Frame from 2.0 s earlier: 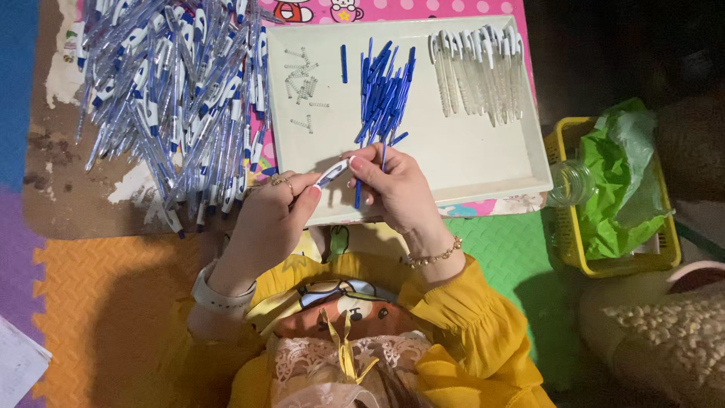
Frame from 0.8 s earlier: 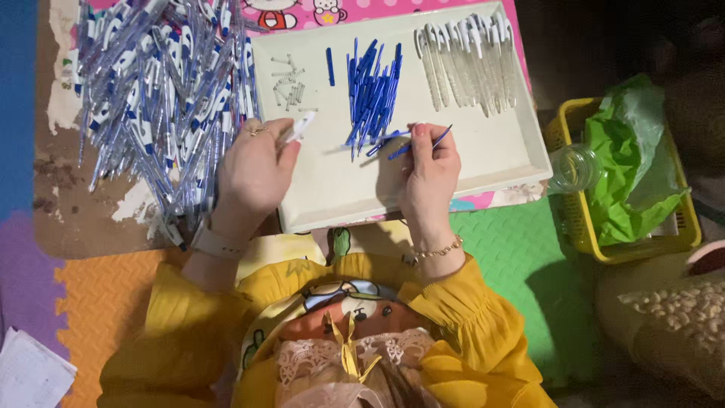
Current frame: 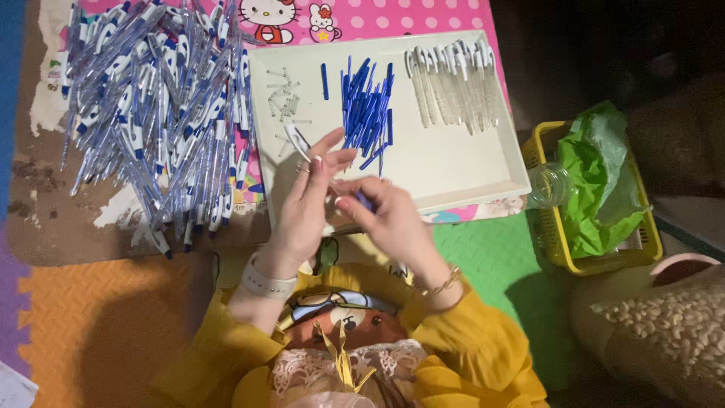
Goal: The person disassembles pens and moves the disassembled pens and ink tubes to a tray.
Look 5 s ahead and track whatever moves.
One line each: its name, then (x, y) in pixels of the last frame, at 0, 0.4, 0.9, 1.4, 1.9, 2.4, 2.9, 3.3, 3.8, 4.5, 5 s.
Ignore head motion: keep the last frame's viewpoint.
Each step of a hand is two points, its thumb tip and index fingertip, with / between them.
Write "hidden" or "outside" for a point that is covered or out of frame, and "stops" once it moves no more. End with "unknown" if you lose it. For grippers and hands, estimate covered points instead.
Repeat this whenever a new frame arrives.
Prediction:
clear pen with white clip: (310, 161) (421, 81) (417, 85) stops
clear pen with white clip: hidden hidden hidden hidden (285, 175) (311, 171) (316, 175) (317, 173) (333, 189) (308, 187) (299, 172)
thin blue poking rod: (362, 199) (446, 118) (444, 119) (409, 134) (370, 152) (327, 171) (332, 171) (335, 171) (410, 130) (384, 145) (385, 151)
short blue pen plunger: hidden hidden hidden hidden hidden hidden hidden hidden (371, 147) (359, 168) (364, 162)
left hand: (316, 152)/(339, 127) (310, 185)/(310, 167) (283, 200)/(285, 189) (186, 179)/(170, 166) (283, 186)/(294, 168) (301, 174)/(317, 160) (308, 179)/(318, 158) (313, 180)/(320, 158) (324, 193)/(339, 180) (294, 191)/(311, 182) (317, 186)/(312, 181)
right hand: (338, 196)/(334, 192) (433, 118)/(441, 114) (426, 116)/(432, 107) (364, 171)/(359, 161) (348, 175)/(340, 164) (330, 175)/(329, 165) (335, 173)/(332, 168) (338, 174)/(334, 168) (394, 123)/(385, 128) (359, 143)/(348, 144) (359, 144)/(351, 150)

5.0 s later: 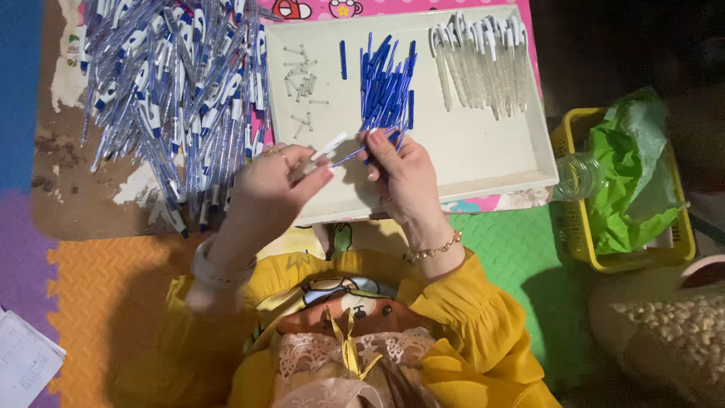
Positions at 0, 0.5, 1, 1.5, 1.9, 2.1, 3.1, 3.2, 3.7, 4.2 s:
clear pen with white clip: (310, 159) (284, 113) (298, 139) (436, 77) (441, 66) (435, 70) hidden hidden hidden hidden
clear pen with white clip: hidden hidden hidden hidden hidden hidden hidden hidden (258, 150) (318, 175)
thin blue ink tube: (353, 153) (420, 143) (395, 142) (395, 142) (395, 142) (395, 142) hidden hidden hidden hidden
thin blue poking rod: (400, 138) (456, 111) (454, 105) (449, 140) hidden hidden (432, 124) (426, 126) (394, 136) (357, 147)
left hand: (329, 173)/(323, 168) (298, 126)/(288, 117) (304, 152)/(317, 144) (335, 169)/(332, 146) (341, 182)/(343, 168) (339, 181)/(344, 167) (227, 167)/(209, 152) (220, 175)/(199, 171) (246, 139)/(191, 107) (323, 175)/(322, 168)
right hand: (373, 130)/(365, 137) (424, 113)/(427, 127) (433, 88)/(429, 82) (428, 136)/(437, 118) (450, 85)/(464, 68) (415, 172)/(429, 155) (412, 120)/(419, 111) (415, 132)/(399, 123) (334, 185)/(320, 180) (363, 155)/(355, 148)

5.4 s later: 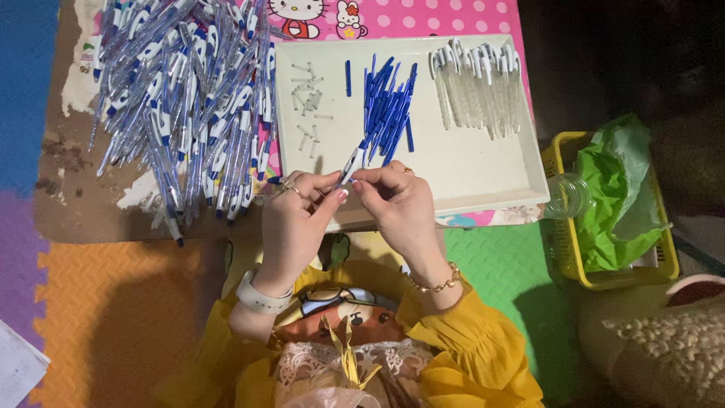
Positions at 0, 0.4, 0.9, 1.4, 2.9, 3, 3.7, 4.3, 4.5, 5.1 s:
clear pen with white clip: (342, 179) (341, 183) (339, 199) (331, 169) (311, 139) (308, 134) (346, 153) (491, 82) (470, 71) hidden
thin blue ink tube: hidden hidden hidden hidden (391, 142) (412, 141) stops
thin blue poking rod: hidden hidden (446, 137) (400, 166) (467, 144) (488, 140) hidden hidden hidden (439, 133)
short blue pen plunger: hidden hidden (399, 144) (373, 204) (423, 175) (440, 169) (438, 147) (436, 130) stops
left hand: (340, 192)/(336, 178) (340, 192)/(341, 183) (322, 204)/(341, 206) (340, 155)/(310, 171) (318, 149)/(313, 145) (315, 144)/(311, 134) (358, 159)/(365, 127) (366, 190)/(368, 165) (367, 192)/(371, 173) (302, 193)/(306, 182)
right hand: (356, 186)/(355, 177) (371, 172)/(362, 169) (431, 122)/(412, 121) (370, 168)/(353, 160) (429, 144)/(430, 147) (446, 140)/(450, 144) (367, 185)/(372, 168) (488, 106)/(502, 99) (458, 127)/(442, 130) (443, 140)/(439, 127)

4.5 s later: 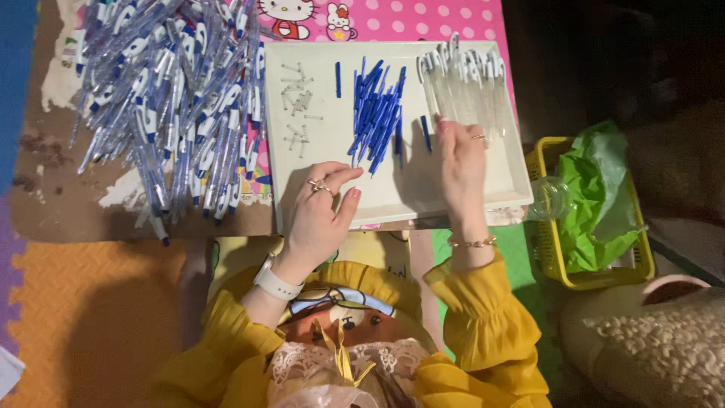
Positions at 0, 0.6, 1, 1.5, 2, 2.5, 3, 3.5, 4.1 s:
clear pen with white clip: hidden hidden hidden (258, 160) (318, 160) (336, 176) (341, 174) stops
thin blue poking rod: hidden (428, 135) (426, 135) (410, 143) (391, 152) (372, 162) (353, 173) hidden hidden
left hand: (356, 191)/(361, 173) (292, 192)/(296, 181) (230, 164)/(213, 151) (268, 157)/(263, 142) (320, 159)/(317, 140) (335, 181)/(339, 177) (344, 188)/(340, 173) stops
right hand: (446, 129)/(430, 132) (431, 142)/(427, 128) (430, 142)/(427, 131) (427, 140)/(423, 126) (371, 181)/(364, 160) (380, 170)/(378, 152) (355, 177)/(355, 165) stops

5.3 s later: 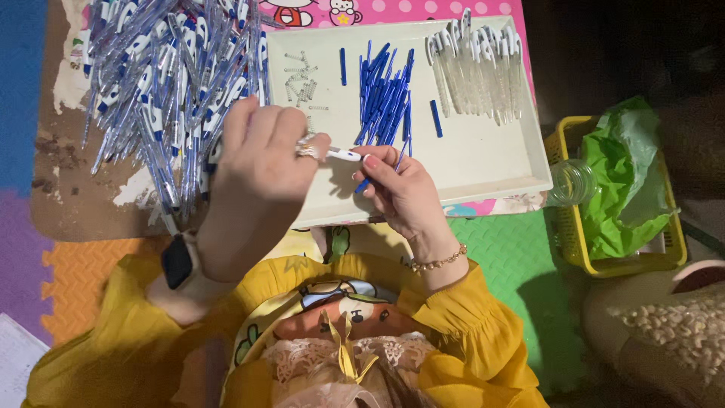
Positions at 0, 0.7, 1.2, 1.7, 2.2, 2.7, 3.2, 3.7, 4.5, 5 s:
clear pen with white clip: (323, 152) (326, 156) (339, 167) (299, 115) (389, 75) (463, 125) hidden hidden hidden hidden
clear pen with white clip: hidden hidden hidden hidden hidden hidden hidden (236, 166) (318, 167) (329, 178)
thin blue ink tube: hidden (360, 164) (387, 152) (399, 138) (410, 125) (410, 125) (410, 125) (409, 112) (411, 106) (411, 106)
thin blue poking rod: (401, 156) (403, 159) (420, 123) (427, 105) (429, 130) (431, 153) (432, 176) (401, 151) hidden hidden
short blue pen plunger: (364, 185) (374, 184) (390, 172) (405, 160) (420, 148) (392, 147) stops
left hand: (326, 126)/(297, 151) (332, 165)/(326, 171) (339, 172)/(334, 193) (316, 123)/(306, 106) (335, 156)/(310, 111) (300, 200)/(293, 178) (229, 188)/(215, 190) (216, 186)/(211, 179) (319, 164)/(314, 133) (330, 186)/(324, 139)
right hand: (367, 160)/(359, 154) (376, 162)/(375, 159) (395, 135)/(395, 131) (407, 112)/(419, 90) (430, 137)/(431, 135) (425, 154)/(439, 149) (412, 176)/(416, 164) (393, 152)/(395, 144) (358, 166)/(355, 173) (340, 180)/(338, 172)

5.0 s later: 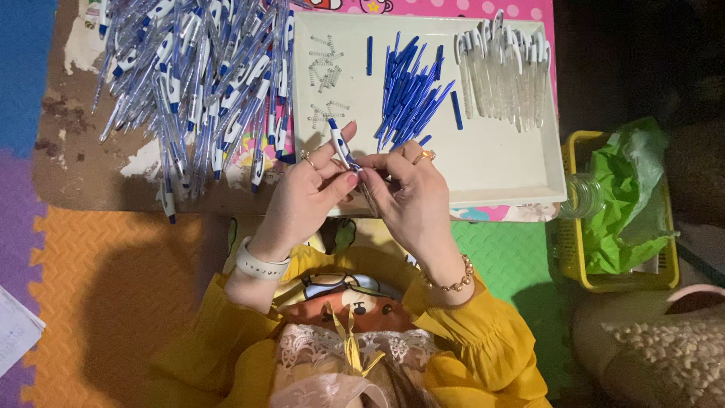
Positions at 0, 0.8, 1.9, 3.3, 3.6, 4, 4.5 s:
clear pen with white clip: (352, 168) (357, 158) (362, 155) (388, 158) (376, 142) (364, 143) (361, 152)
thin blue ink tube: hidden hidden hidden (416, 163) (428, 159) (436, 141) (436, 141)
thin blue poking rod: hidden hidden hidden (443, 156) (458, 135) (478, 125) (413, 194)
short blue pen plunger: hidden hidden (401, 171) (431, 163) (420, 147) stops
left hand: (353, 176)/(350, 128) (352, 177)/(355, 130) (369, 147)/(353, 151) (378, 175)/(388, 158) (377, 160)/(384, 146) (366, 156)/(373, 140) (376, 164)/(373, 143)
right hand: (364, 170)/(363, 162) (367, 166)/(364, 161) (421, 135)/(382, 144) (394, 166)/(400, 156) (443, 132)/(448, 114) (456, 127)/(463, 117) (387, 190)/(388, 182)

